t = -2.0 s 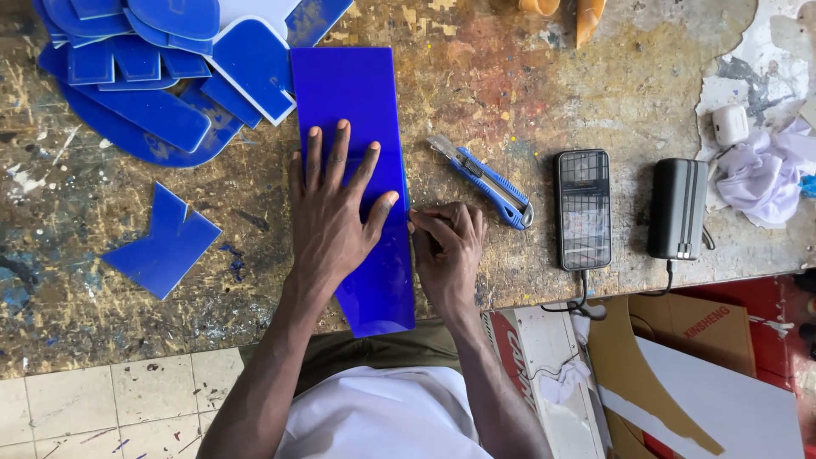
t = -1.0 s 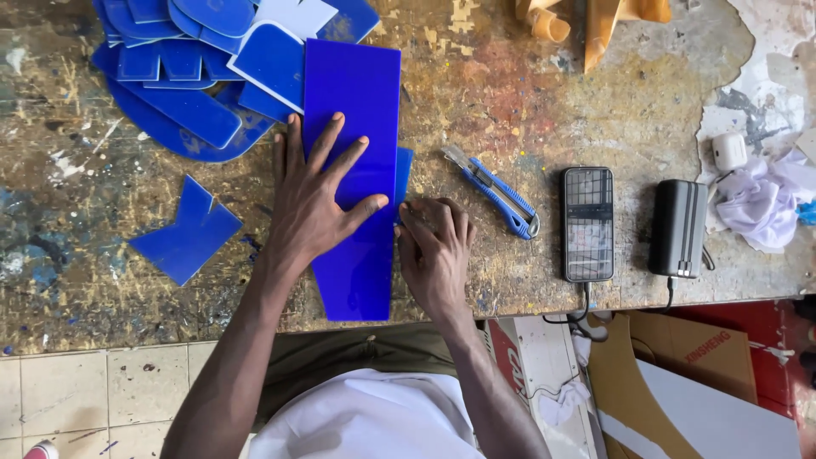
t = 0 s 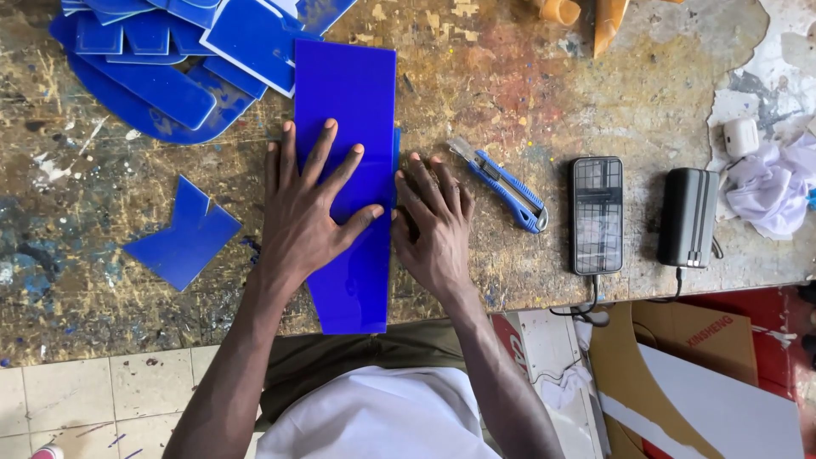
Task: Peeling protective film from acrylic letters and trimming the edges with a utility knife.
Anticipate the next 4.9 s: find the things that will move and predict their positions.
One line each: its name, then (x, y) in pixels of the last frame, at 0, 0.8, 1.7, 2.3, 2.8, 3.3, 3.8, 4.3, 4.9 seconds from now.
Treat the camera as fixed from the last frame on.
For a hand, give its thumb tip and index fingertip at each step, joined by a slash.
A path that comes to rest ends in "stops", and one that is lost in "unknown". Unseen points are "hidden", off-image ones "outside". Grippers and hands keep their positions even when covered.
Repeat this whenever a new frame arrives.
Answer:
blue utility knife: (501, 186) (501, 186) (501, 186) (501, 186) (501, 186) (489, 178) (450, 180) (455, 199) (415, 193)
left hand: (382, 209)/(362, 143) (383, 207)/(365, 143) (383, 207)/(364, 143) (382, 207)/(363, 143) (376, 189)/(363, 146) stops
right hand: (397, 210)/(397, 174) (402, 207)/(402, 182) (400, 207)/(393, 187) (399, 206)/(393, 187) (401, 208)/(394, 189) (487, 203)/(499, 167) (485, 189)/(454, 148) (426, 187)/(449, 167) (394, 187)/(404, 159)

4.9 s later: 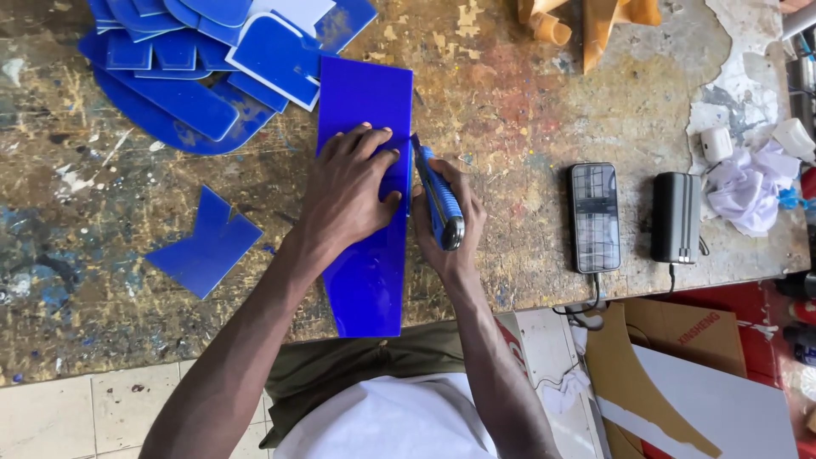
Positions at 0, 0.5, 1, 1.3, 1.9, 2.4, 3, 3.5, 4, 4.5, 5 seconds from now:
blue utility knife: (439, 195) (426, 206) (435, 249) (458, 272) (424, 205) (457, 297) (495, 236) (458, 262) (460, 268) (457, 270) (472, 270)
left hand: (396, 199)/(395, 154) (396, 199)/(395, 157) (396, 198)/(395, 158) (394, 198)/(394, 159) (395, 198)/(395, 157) (393, 198)/(393, 159) (380, 199)/(400, 165) (397, 228)/(410, 203) (398, 227)/(410, 212) (394, 229)/(409, 213) (400, 205)/(405, 205)
right hand: (418, 191)/(429, 164) (410, 197)/(423, 173) (418, 244)/(429, 218) (434, 253)/(445, 235) (414, 191)/(425, 167) (434, 269)/(443, 247) (511, 295)/(489, 194) (444, 282)/(442, 244) (443, 284)/(438, 247) (442, 274)/(438, 239) (456, 264)/(455, 230)

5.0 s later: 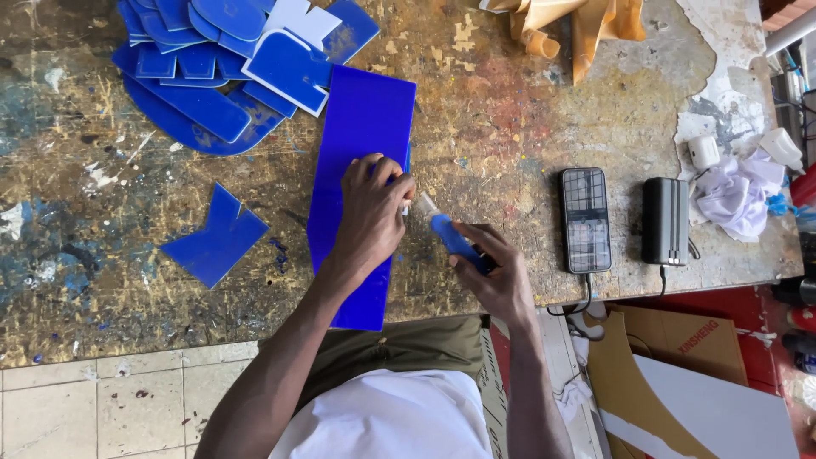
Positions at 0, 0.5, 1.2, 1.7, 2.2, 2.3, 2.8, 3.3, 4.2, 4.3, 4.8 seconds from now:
long dark blue acrylic sheet: (361, 196) (358, 197) (357, 197) (356, 196) (341, 193) (333, 187) (327, 184) (326, 183) (322, 177) stops
blue utility knife: (454, 238) (514, 210) stops
blue and white acrylic letter H: (411, 179) (411, 179) (411, 179) (411, 179) (411, 179) (411, 179) (411, 179) (407, 187) (413, 203) (413, 203) (417, 192)
left hand: (400, 204)/(404, 204) (403, 181)/(403, 189) (401, 196)/(409, 165) (402, 201)/(405, 168) (391, 208)/(402, 186) (384, 206)/(397, 187) (387, 193)/(368, 160) (372, 192)/(358, 144) (397, 246)/(420, 242) (397, 246)/(421, 240) (411, 226)/(430, 214)
right hand: (452, 258)/(451, 226) (428, 193)/(427, 174) (503, 129)/(493, 119) (443, 150)/(437, 147) (525, 148)/(505, 138) (524, 144)/(514, 136) (487, 162)/(472, 149) (409, 227)/(400, 221) (514, 190)/(509, 179) (496, 207)/(490, 198) (471, 233)/(473, 207)

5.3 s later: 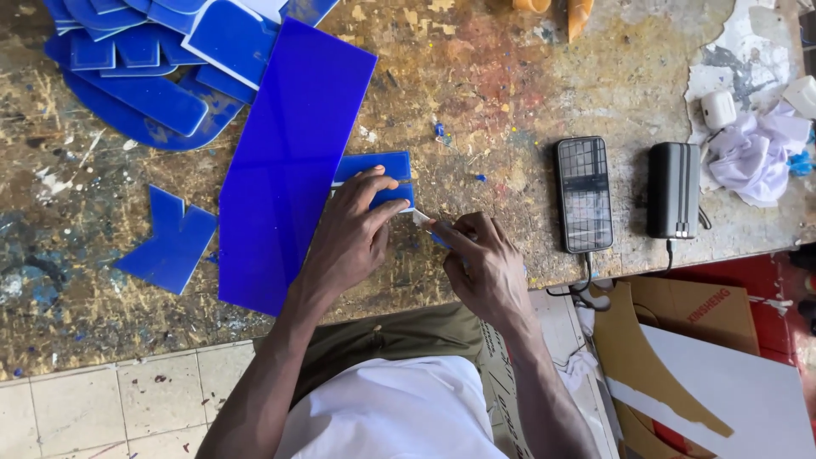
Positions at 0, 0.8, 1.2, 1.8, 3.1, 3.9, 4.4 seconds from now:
blue utility knife: (444, 235) (440, 234) (439, 234) (449, 233) (455, 228) (448, 219) (493, 241)
left hand: (378, 220)/(407, 210) (377, 222)/(412, 212) (377, 222)/(412, 213) (373, 219)/(415, 202) (395, 187)/(400, 188) (355, 167)/(358, 171) (363, 171)/(362, 168)
right hand: (456, 259)/(431, 228) (454, 259)/(431, 225) (454, 255)/(429, 222) (454, 245)/(436, 215) (457, 236)/(441, 211) (445, 224)/(431, 197) (377, 180)/(380, 181)

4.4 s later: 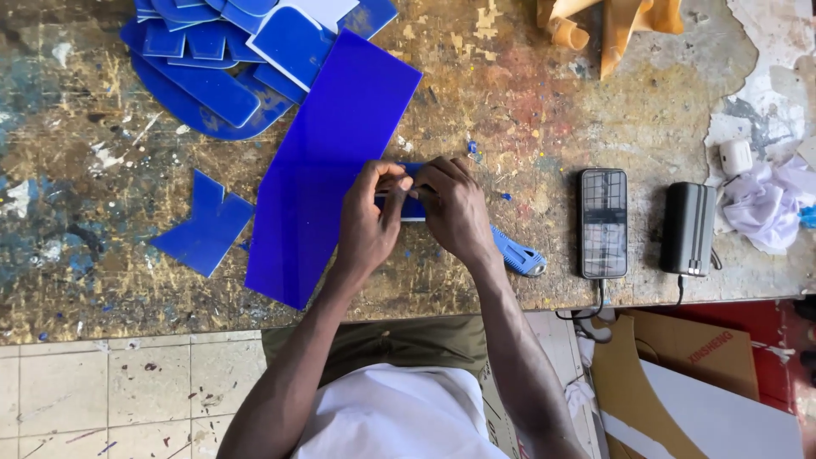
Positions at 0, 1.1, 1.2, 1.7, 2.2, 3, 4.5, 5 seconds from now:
blue and white acrylic letter H: (403, 194) (417, 193) (417, 194) (421, 191) (421, 191) (431, 175) (521, 142) (607, 120)
thin strip of blue film: (409, 186) (461, 177) (462, 175) (461, 164) (421, 152) (363, 162) hidden (450, 177)
left hand: (404, 178)/(403, 175) (410, 205)/(430, 181) (412, 207)/(437, 176) (448, 168)/(445, 171) (414, 147)/(419, 153) (357, 151)/(350, 149) (437, 151)/(444, 178) (442, 164)/(456, 158)
right hand: (412, 189)/(415, 190) (466, 168)/(464, 166) (473, 166)/(470, 163) (472, 166)/(471, 159) (472, 177)/(463, 140) (465, 168)/(469, 147) (540, 178)/(538, 164) (600, 171)/(617, 141)

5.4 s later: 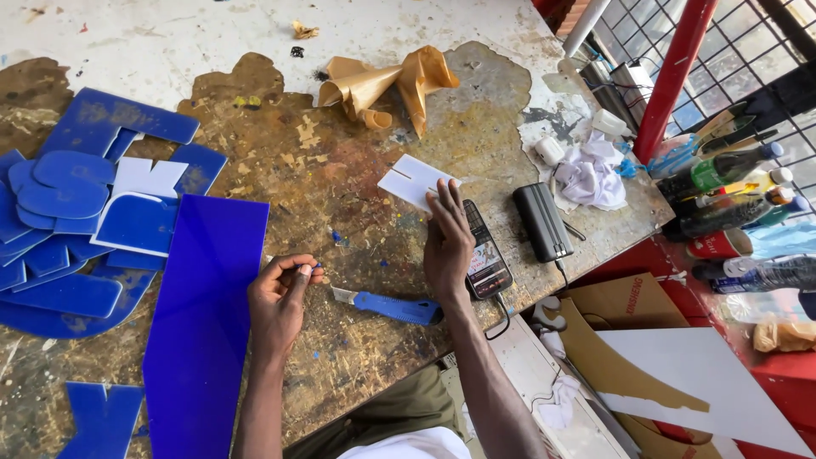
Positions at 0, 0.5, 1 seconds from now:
right hand: (430, 216)/(426, 196) (445, 202)/(457, 182) (444, 203)/(446, 172)

